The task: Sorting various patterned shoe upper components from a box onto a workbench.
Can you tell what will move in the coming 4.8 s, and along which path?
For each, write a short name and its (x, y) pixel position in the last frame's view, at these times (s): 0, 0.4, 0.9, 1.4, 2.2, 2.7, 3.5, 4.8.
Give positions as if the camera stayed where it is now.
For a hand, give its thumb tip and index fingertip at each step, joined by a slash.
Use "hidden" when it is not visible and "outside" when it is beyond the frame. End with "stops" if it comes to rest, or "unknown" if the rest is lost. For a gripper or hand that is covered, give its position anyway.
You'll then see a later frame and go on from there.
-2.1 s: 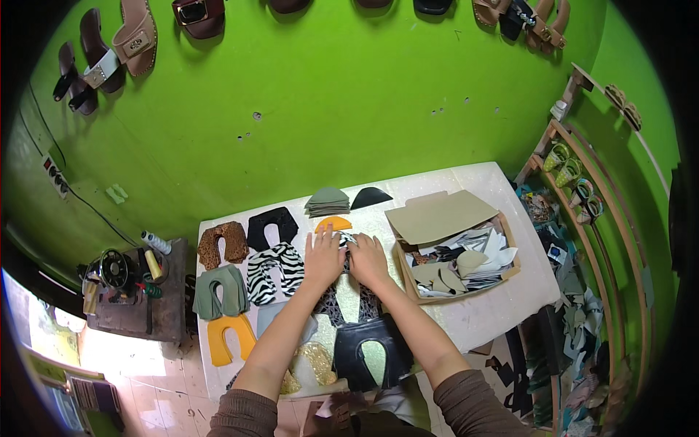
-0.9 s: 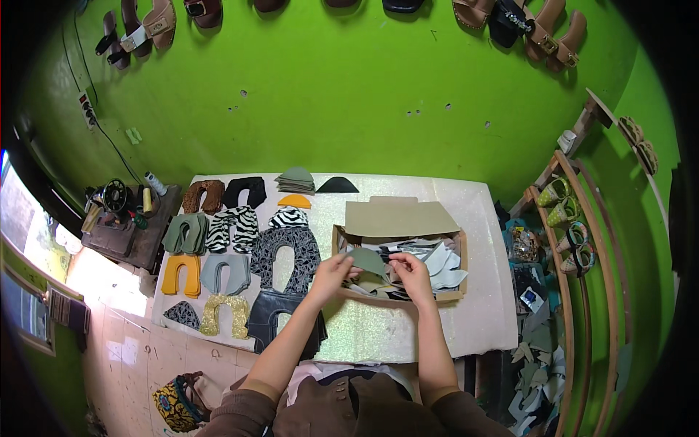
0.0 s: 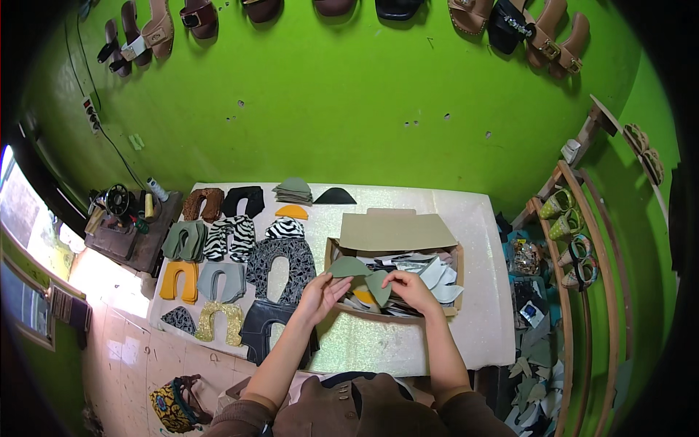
green semicircular piece: (378, 286) (369, 264) (361, 280) (351, 283) (297, 255) (286, 198) (293, 184) (295, 184)
left hand: (329, 273)/(341, 270) (331, 277)/(346, 274) (339, 280)/(357, 279) (332, 280)/(352, 282) (290, 260)/(291, 259) (276, 204)/(275, 206) (290, 193)/(285, 181) (352, 283)/(355, 276)
right hand: (391, 289)/(384, 287) (382, 276)/(377, 266) (380, 285)/(364, 277) (369, 289)/(351, 276) (319, 256)/(317, 251) (304, 205)/(308, 200) (310, 193)/(313, 184) (368, 286)/(366, 281)

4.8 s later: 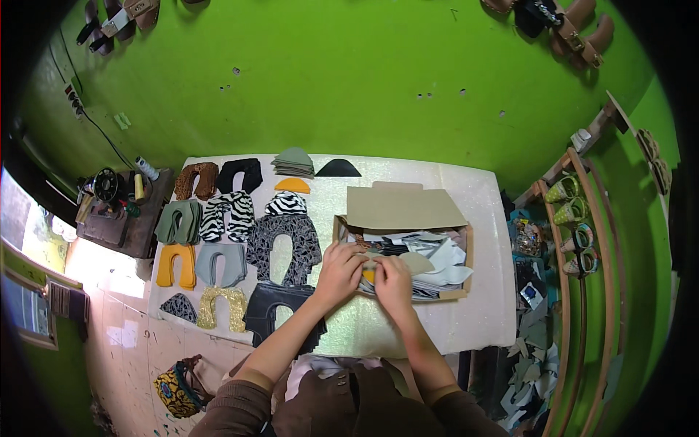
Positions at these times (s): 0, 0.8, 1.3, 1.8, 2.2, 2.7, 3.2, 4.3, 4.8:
green semicircular piece: hidden (400, 265) (395, 264) (353, 250) (346, 245) (350, 254) hidden hidden hidden
green semicircular piece with tan backing: hidden hidden hidden hidden hidden (389, 243) (361, 259) (314, 252) (284, 192)
left hand: (362, 264)/(364, 257) (393, 282)/(396, 258) (393, 278)/(390, 247) (349, 244)/(354, 235) (333, 234)/(346, 227) (332, 241)/(352, 236) (337, 245)/(371, 246) (303, 250)/(314, 249) (273, 199)/(275, 202)
right hand: (378, 267)/(376, 261) (408, 272)/(415, 257) (395, 256)/(395, 253) (384, 260)/(380, 253) (367, 263)/(368, 254) (390, 240)/(392, 236) (366, 276)/(362, 263) (333, 255)/(332, 250) (304, 194)/(310, 187)

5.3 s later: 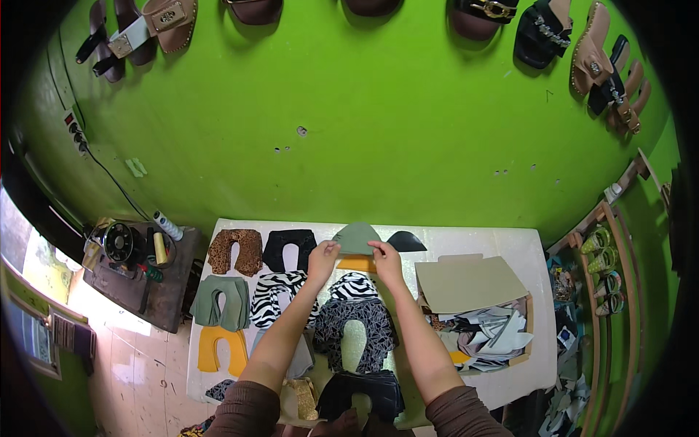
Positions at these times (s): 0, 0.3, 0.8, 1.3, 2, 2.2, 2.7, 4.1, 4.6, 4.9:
zebra-print semicircular pieces: hidden hidden hidden hidden hidden hidden hidden (502, 311) (472, 331) (475, 327)
left hand: (338, 246)/(334, 244) (340, 233)/(336, 233) (344, 246)/(337, 237) (377, 322)/(370, 307) (469, 348)/(470, 336) (480, 348)/(481, 334) (486, 336)/(484, 316) (444, 340)/(451, 325) (476, 337)/(456, 318) (462, 341)/(444, 319)
right hand: (374, 249)/(369, 243) (377, 243)/(371, 231) (375, 257)/(371, 239) (405, 326)/(397, 312) (482, 343)/(479, 333) (496, 343)/(490, 332) (497, 327)/(494, 315) (515, 310)/(508, 309) (479, 344)/(476, 333) (489, 335)/(486, 327)

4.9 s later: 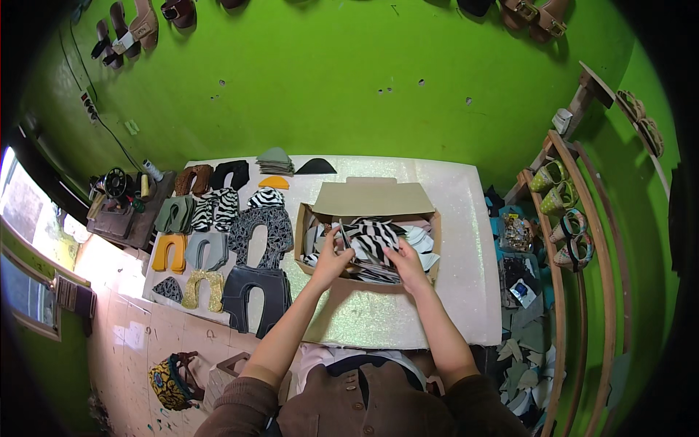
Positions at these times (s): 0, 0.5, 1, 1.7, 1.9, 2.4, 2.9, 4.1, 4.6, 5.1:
zebra-print semicircular pieces: (369, 239) (351, 264) (340, 268) (329, 269) (311, 272) (268, 260) (259, 223) (266, 197) stops
left hand: (353, 250)/(338, 228) (329, 233)/(342, 228) (309, 236)/(331, 236) (306, 252)/(323, 253) (285, 253)/(301, 253) (247, 247)/(260, 243) (249, 232)/(249, 223) (269, 216)/(269, 203) (337, 242)/(338, 228) (341, 235)/(342, 230)
right hand: (384, 249)/(382, 241) (356, 267)/(357, 249) (346, 300)/(352, 257) (335, 301)/(329, 286) (324, 296)/(325, 273) (281, 276)/(283, 257) (275, 228)/(276, 216) (275, 220)/(274, 207) (355, 249)/(369, 230) (357, 245)/(353, 231)

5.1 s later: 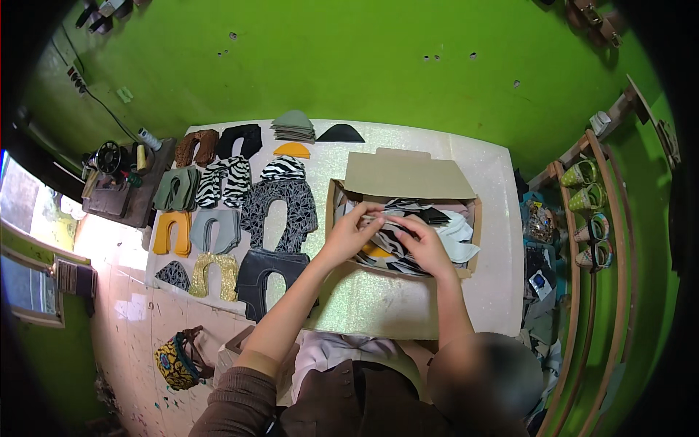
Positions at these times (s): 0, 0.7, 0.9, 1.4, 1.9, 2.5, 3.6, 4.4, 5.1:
zebra-print semicircular pieces: (384, 220) (350, 211) (348, 213) (377, 228) (356, 234) (308, 227) (280, 165) (287, 170) (287, 172)
left hand: (378, 220)/(378, 213) (320, 213)/(323, 209) (319, 216)/(322, 210) (354, 225)/(360, 220) (339, 228)/(349, 221) (301, 224)/(307, 212) (268, 181)/(269, 162) (284, 185)/(286, 159) (285, 187)/(285, 169)
right hand: (397, 232)/(393, 216) (396, 215)/(393, 208) (417, 201)/(411, 192) (390, 220)/(379, 205) (364, 238)/(358, 218) (310, 242)/(306, 213) (297, 179)/(295, 155) (299, 184)/(292, 157) (299, 184)/(294, 166)

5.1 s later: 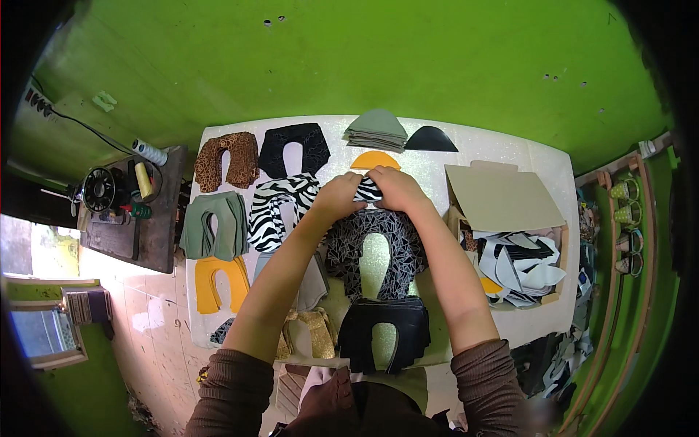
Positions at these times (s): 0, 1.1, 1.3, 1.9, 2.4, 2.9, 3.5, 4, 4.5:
zebra-print semicircular pieces: (368, 189) (381, 194) stops
zebra-print semicircular piece: hidden hidden hidden hidden (503, 256) (470, 236) (498, 248) (506, 245) (507, 249)
left hand: (363, 206)/(359, 181) (379, 215)/(382, 190) (412, 236)/(414, 212) (487, 272)/(494, 258) (490, 263)/(485, 260) (466, 252)/(469, 233) (483, 268)/(486, 245) (487, 254)/(491, 249) (495, 257)/(496, 253)
right hand: (381, 201)/(373, 179) (387, 222)/(390, 190) (423, 242)/(423, 215) (497, 277)/(500, 265) (523, 263)/(522, 255) (534, 238)/(531, 233) (521, 239)/(517, 232) (528, 239)/(526, 232) (524, 246)/(524, 240)

